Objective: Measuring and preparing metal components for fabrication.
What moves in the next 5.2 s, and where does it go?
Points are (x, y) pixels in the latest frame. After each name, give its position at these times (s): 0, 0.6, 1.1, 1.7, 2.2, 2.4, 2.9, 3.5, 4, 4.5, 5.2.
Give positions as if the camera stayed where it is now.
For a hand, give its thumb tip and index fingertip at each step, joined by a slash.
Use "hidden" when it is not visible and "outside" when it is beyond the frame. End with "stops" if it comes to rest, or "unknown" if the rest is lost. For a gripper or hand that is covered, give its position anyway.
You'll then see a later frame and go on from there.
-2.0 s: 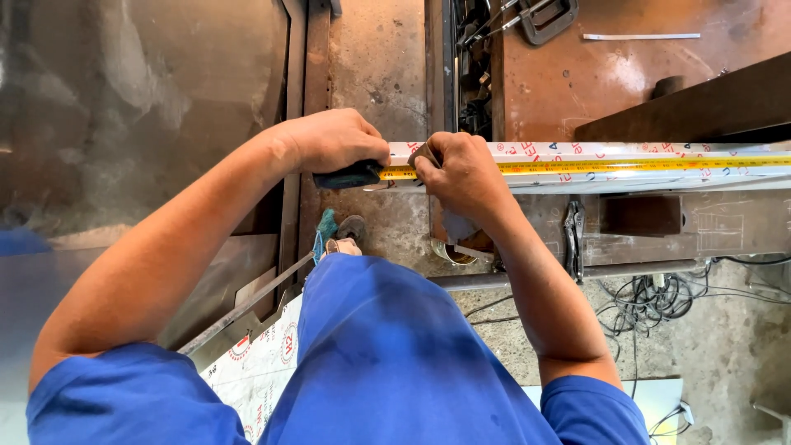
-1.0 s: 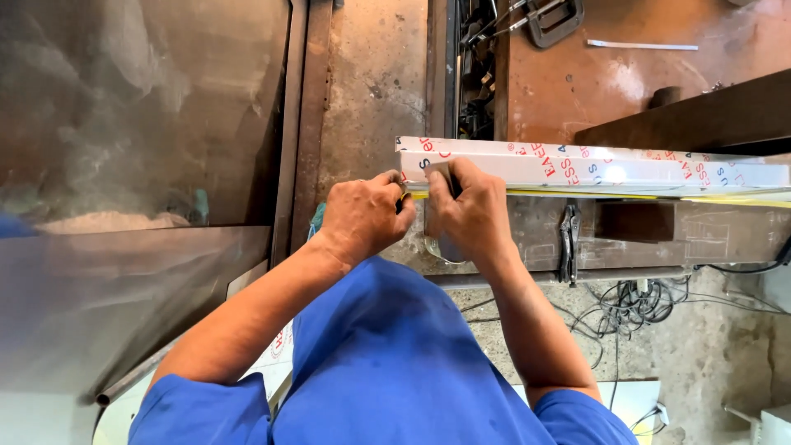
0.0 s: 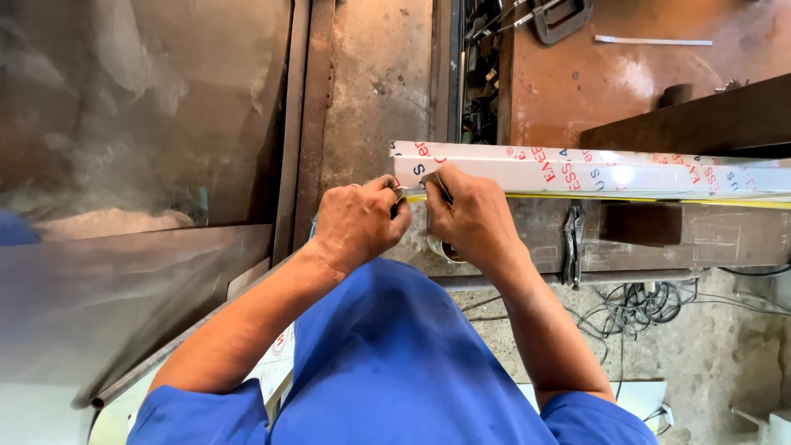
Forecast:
black tape measure with yellow blade: (394, 208) (389, 240) (404, 263) (424, 252) (474, 300) (491, 331) (561, 354) (631, 307) (635, 323) (699, 310) (601, 313)
small flat metal piece: (435, 183) (491, 236) (618, 260) (621, 281) (708, 320) (755, 353) (760, 357) outside outside outside (704, 281)
left hand: (405, 203)/(387, 206) (404, 244)/(397, 247) (420, 275)/(418, 263) (438, 266)/(440, 254) (497, 301)/(494, 296) (514, 330)/(509, 323) (582, 351)/(577, 343) (643, 314)/(634, 300) (652, 321)/(641, 308) (716, 307)/(705, 298) (621, 296)/(608, 297)
right hand: (427, 180)/(434, 179) (503, 230)/(491, 229) (624, 255)/(616, 250) (633, 265)/(641, 268) (733, 317)/(738, 309) (778, 357)/(789, 344) outside outside outside outside (704, 276)/(695, 278)

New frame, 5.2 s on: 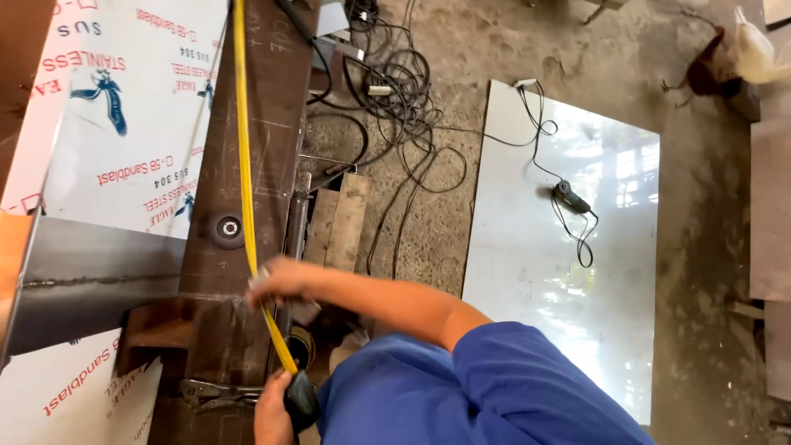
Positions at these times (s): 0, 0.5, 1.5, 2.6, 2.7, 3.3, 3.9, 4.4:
black tape measure with yellow blade: (300, 399) outside outside outside outside outside outside outside
small flat metal piece: (261, 284) (289, 337) (335, 444) outside outside outside outside outside
left hand: (282, 371)/(292, 363) (302, 423)/(304, 410) outside outside outside outside outside outside
right hand: (248, 296)/(254, 300) (279, 354)/(289, 350) outside outside outside outside outside outside

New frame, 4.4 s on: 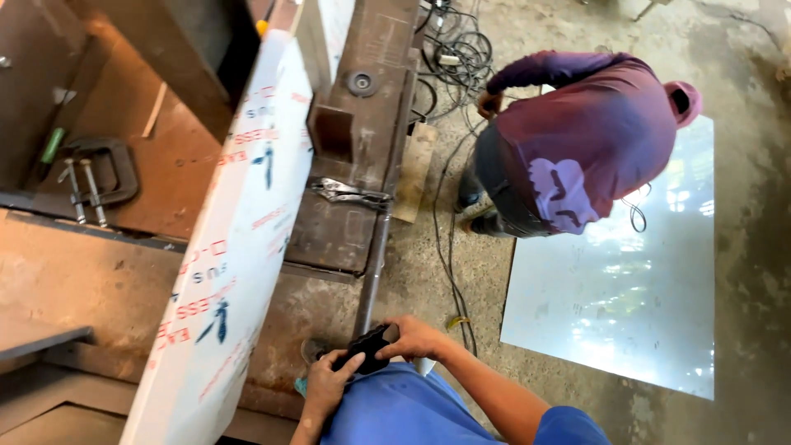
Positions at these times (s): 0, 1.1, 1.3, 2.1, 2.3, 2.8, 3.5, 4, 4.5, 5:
black tape measure with yellow blade: (368, 350) (415, 326) (423, 326) (431, 318) (437, 314) (439, 279) (450, 210) (429, 88) (392, 19) (394, 3)
small flat metal piece: (393, 334) (434, 322) (443, 326) (518, 327) (528, 333) (545, 293) (534, 233) (515, 160) (501, 35) outside
left hand: (360, 358)/(352, 355) (408, 325)/(399, 330) (415, 317)/(412, 327) (440, 297)/(445, 306) (447, 292)/(451, 304) (444, 256)/(447, 266) (442, 189)/(461, 200) (439, 84)/(428, 84) (406, 28)/(384, 11) (407, 6)/outside
right hand: (380, 358)/(379, 341) (421, 333)/(424, 322) (428, 333)/(437, 322) (506, 325)/(500, 327) (521, 333)/(512, 342) (537, 293)/(528, 301) (528, 235)/(523, 245) (510, 158)/(503, 170) (494, 35)/(498, 47) outside

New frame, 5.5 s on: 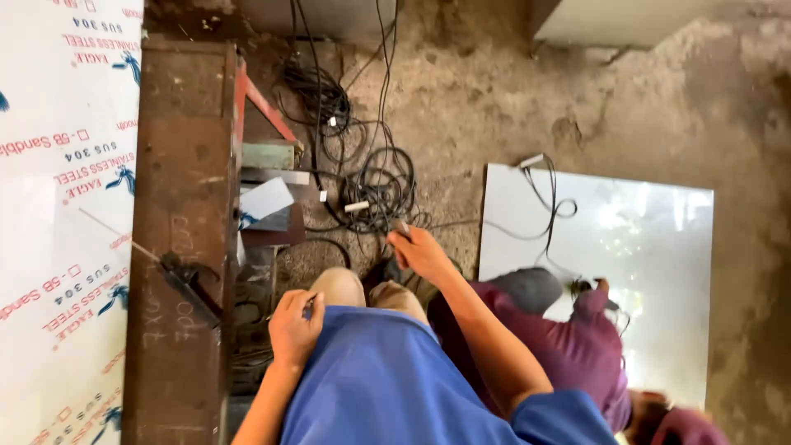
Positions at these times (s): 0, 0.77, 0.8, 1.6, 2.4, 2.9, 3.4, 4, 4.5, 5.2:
small flat metal piece: (402, 231) outside outside outside outside outside outside outside outside outside
left hand: (318, 297)/(313, 295) outside outside outside outside outside outside outside outside outside
right hand: (388, 239)/(388, 250) outside outside outside outside outside outside outside outside outside

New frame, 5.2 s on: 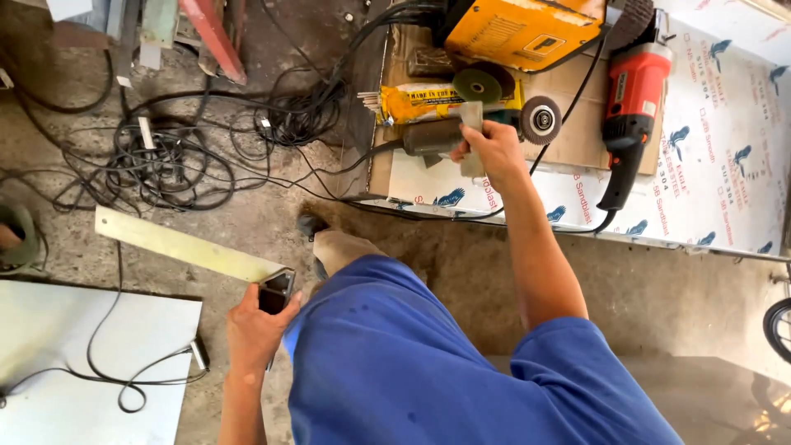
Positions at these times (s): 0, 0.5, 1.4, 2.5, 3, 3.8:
small flat metal piece: (471, 133) (487, 184) hidden hidden hidden hidden
steel try square with black handle: (222, 260) (179, 221) (11, 165) outside outside hidden
left hand: (300, 294)/(269, 291) (265, 270)/(233, 269) (83, 244)/(60, 219) outside outside unknown
right hand: (464, 129)/(461, 141) (469, 179)/(475, 188) (357, 203)/(360, 207) outside outside unknown

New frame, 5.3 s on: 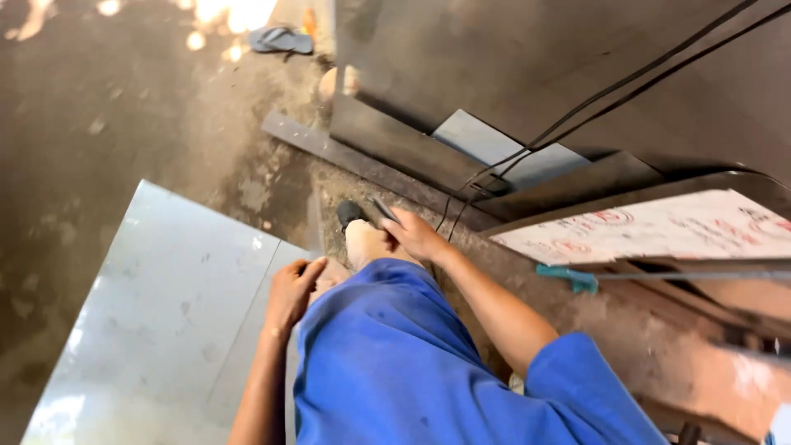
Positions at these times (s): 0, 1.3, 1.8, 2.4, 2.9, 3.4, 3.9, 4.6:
small flat metal piece: (384, 211) outside outside outside outside outside outside outside
left hand: (326, 260)/(317, 279) outside outside outside outside outside outside outside
right hand: (385, 220)/(386, 230) outside outside outside outside outside outside outside

